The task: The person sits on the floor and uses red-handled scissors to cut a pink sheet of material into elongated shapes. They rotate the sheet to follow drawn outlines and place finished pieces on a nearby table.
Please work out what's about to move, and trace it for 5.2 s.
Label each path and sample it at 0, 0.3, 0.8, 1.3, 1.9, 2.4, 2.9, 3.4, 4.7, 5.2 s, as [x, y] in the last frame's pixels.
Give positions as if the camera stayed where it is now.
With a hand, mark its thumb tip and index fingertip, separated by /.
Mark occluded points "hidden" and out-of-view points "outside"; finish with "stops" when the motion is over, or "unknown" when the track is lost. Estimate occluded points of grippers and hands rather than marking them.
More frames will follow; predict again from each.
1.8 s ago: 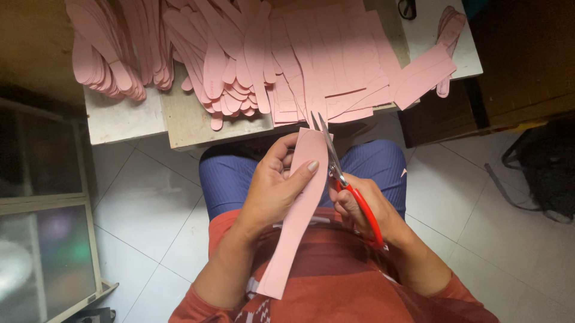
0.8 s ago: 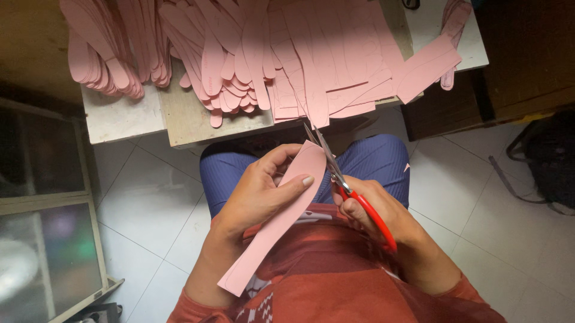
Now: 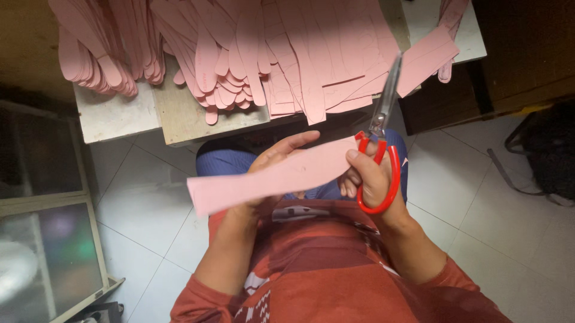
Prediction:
red-handled scissors: [377, 135] [368, 143] [334, 170] [332, 175] [323, 177] [320, 174] [325, 180] [334, 184] [354, 197] [353, 191]
pink insole-shaped strip: [274, 179] [266, 155] [226, 165] [224, 161] [208, 120] [215, 115] [216, 108] [233, 99] [288, 111] [284, 109]
left hand: [304, 161]/[321, 139] [324, 147]/[328, 130] [286, 145]/[294, 125] [285, 149]/[296, 134] [289, 141]/[290, 134] [296, 147]/[300, 141] [293, 150]/[298, 147] [290, 149]/[281, 134] [309, 155]/[302, 134] [309, 152]/[303, 131]
right hand: [352, 151]/[349, 164] [346, 155]/[345, 161] [338, 202]/[314, 177] [334, 201]/[320, 187] [312, 198]/[316, 188] [318, 198]/[300, 170] [321, 201]/[321, 198] [328, 201]/[328, 197] [347, 215]/[343, 206] [347, 203]/[355, 210]

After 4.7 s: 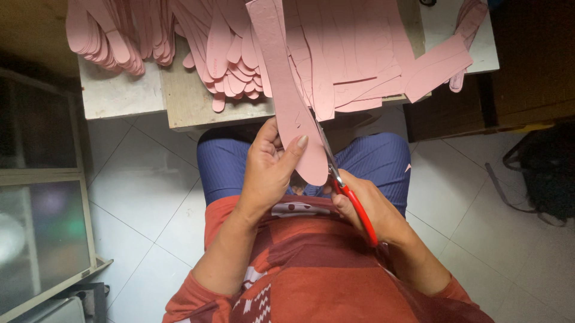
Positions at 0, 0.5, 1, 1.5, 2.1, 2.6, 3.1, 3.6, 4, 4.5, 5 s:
red-handled scissors: [341, 184] [340, 179] [339, 183] [345, 184] [353, 189] [361, 197] [368, 218] [350, 161] [338, 139] [335, 147] [330, 149]
pink insole-shaped strip: [287, 97] [284, 95] [298, 113] [304, 115] [323, 147] [327, 148] [322, 155] [341, 178] [339, 171] [338, 190] [333, 189]
left hand: [303, 140]/[299, 120] [303, 138]/[300, 118] [303, 144]/[295, 117] [309, 145]/[302, 118] [319, 152]/[313, 123] [322, 153]/[317, 125] [307, 141]/[298, 114] [328, 155]/[322, 128] [322, 148]/[314, 124] [313, 142]/[305, 118] [309, 141]/[301, 117]
right hand: [332, 197]/[330, 193] [333, 189]/[341, 198] [329, 190]/[323, 177] [334, 186]/[331, 184] [340, 193]/[335, 175] [337, 195]/[336, 185] [336, 203]/[331, 190] [340, 199]/[328, 180] [340, 199]/[334, 181] [331, 186]/[320, 160] [325, 186]/[316, 165]

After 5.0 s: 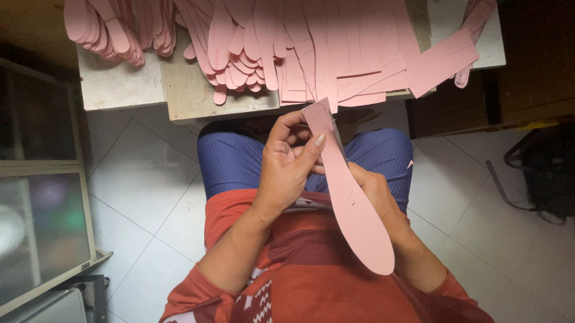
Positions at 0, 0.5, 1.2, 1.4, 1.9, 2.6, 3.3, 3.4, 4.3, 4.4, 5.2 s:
red-handled scissors: [341, 148] [341, 167] [345, 169] [346, 170] [353, 159] [358, 157] [352, 161] [350, 163] [353, 170] [354, 168] [344, 153]
pink insole-shaped strip: [345, 190] [337, 188] [343, 204] [342, 202] [347, 208] [301, 205] [288, 202] [287, 203] [266, 198] [260, 194] [252, 152]
left hand: [321, 139]/[313, 114] [307, 123]/[301, 103] [318, 134]/[312, 117] [318, 134]/[314, 118] [332, 135]/[329, 122] [321, 129]/[323, 111] [322, 133]/[329, 116] [322, 134]/[328, 117] [313, 139]/[321, 128] [308, 139]/[316, 131] [326, 127]/[323, 114]
right hand: [335, 187]/[326, 164] [328, 185]/[322, 159] [327, 179]/[318, 151] [327, 180]/[319, 158] [336, 165]/[328, 137] [345, 165]/[339, 156] [339, 176]/[328, 154] [339, 176]/[328, 155] [344, 180]/[349, 183] [343, 177]/[355, 186] [340, 170]/[322, 146]

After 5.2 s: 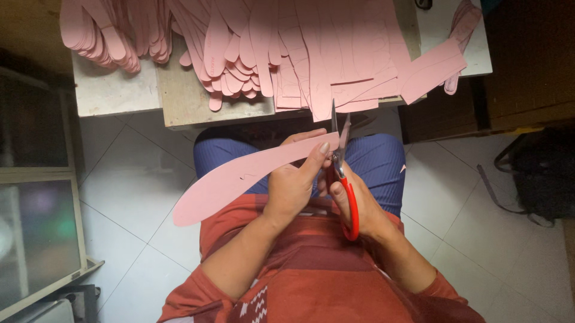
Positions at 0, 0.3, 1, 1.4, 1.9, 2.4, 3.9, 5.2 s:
red-handled scissors: [341, 170] [345, 175] [343, 188] [338, 188] [338, 195] [334, 204] [332, 175] [343, 179]
pink insole-shaped strip: [252, 168] [254, 169] [244, 160] [244, 154] [243, 145] [246, 129] [252, 38] [254, 24]
pink insole-shaped strip: [318, 58] [318, 58] [318, 58] [318, 58] [318, 58] [318, 58] [318, 58] [262, 90]
left hand: [323, 146]/[320, 133] [326, 152]/[325, 139] [315, 158]/[314, 144] [323, 164]/[314, 143] [320, 169]/[308, 138] [311, 177]/[300, 133] [310, 103]/[294, 87] [302, 134]/[288, 113]
right hand: [336, 188]/[319, 162] [347, 194]/[322, 173] [342, 206]/[336, 202] [332, 205]/[319, 180] [332, 210]/[329, 202] [323, 214]/[334, 214] [321, 180]/[329, 196] [343, 183]/[319, 181]

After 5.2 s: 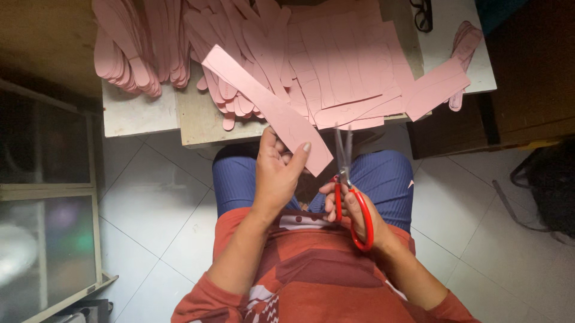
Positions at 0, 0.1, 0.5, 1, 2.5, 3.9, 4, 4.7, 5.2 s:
red-handled scissors: [347, 187] [354, 179] [350, 194] [340, 195] [363, 181] [359, 172] [374, 163] [335, 193] [336, 195]
pink insole-shaped strip: [270, 108] [281, 117] [297, 159] [321, 218] [318, 218] [289, 237] [288, 229] [240, 166] [243, 167]
left hand: [306, 145]/[293, 127] [311, 157]/[301, 138] [272, 134]/[268, 121] [316, 177]/[314, 146] [338, 166]/[341, 150] [324, 198]/[328, 193] [319, 167]/[338, 165] [309, 160]/[313, 147] [311, 164]/[314, 151]
right hand: [347, 190]/[325, 189] [337, 190]/[331, 189] [335, 209]/[335, 211] [334, 212]/[321, 182] [354, 193]/[340, 170] [346, 188]/[346, 195] [350, 170]/[350, 190] [330, 210]/[316, 193] [333, 211]/[322, 202]

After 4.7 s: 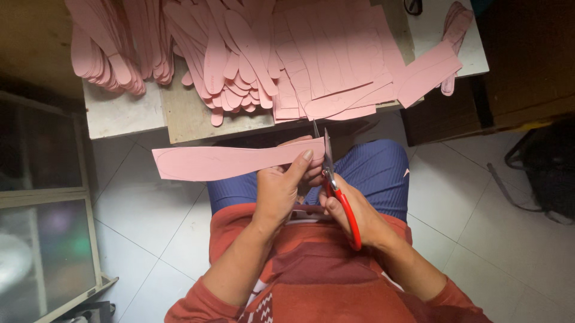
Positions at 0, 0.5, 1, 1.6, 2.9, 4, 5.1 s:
red-handled scissors: [333, 184] [334, 186] [336, 188] [336, 187] [339, 194] [341, 192] [342, 196]
pink insole-shaped strip: [238, 161] [242, 163] [238, 155] [239, 121] [261, 99] [280, 101] [290, 117]
left hand: [307, 153]/[309, 140] [309, 157]/[311, 143] [306, 158]/[308, 144] [312, 162]/[296, 136] [296, 154]/[275, 125] [307, 153]/[294, 125] [304, 158]/[290, 130]
right hand: [329, 200]/[314, 185] [332, 202]/[320, 194] [331, 203]/[335, 207] [333, 206]/[318, 188] [331, 202]/[344, 211] [332, 197]/[343, 207] [334, 197]/[330, 196]

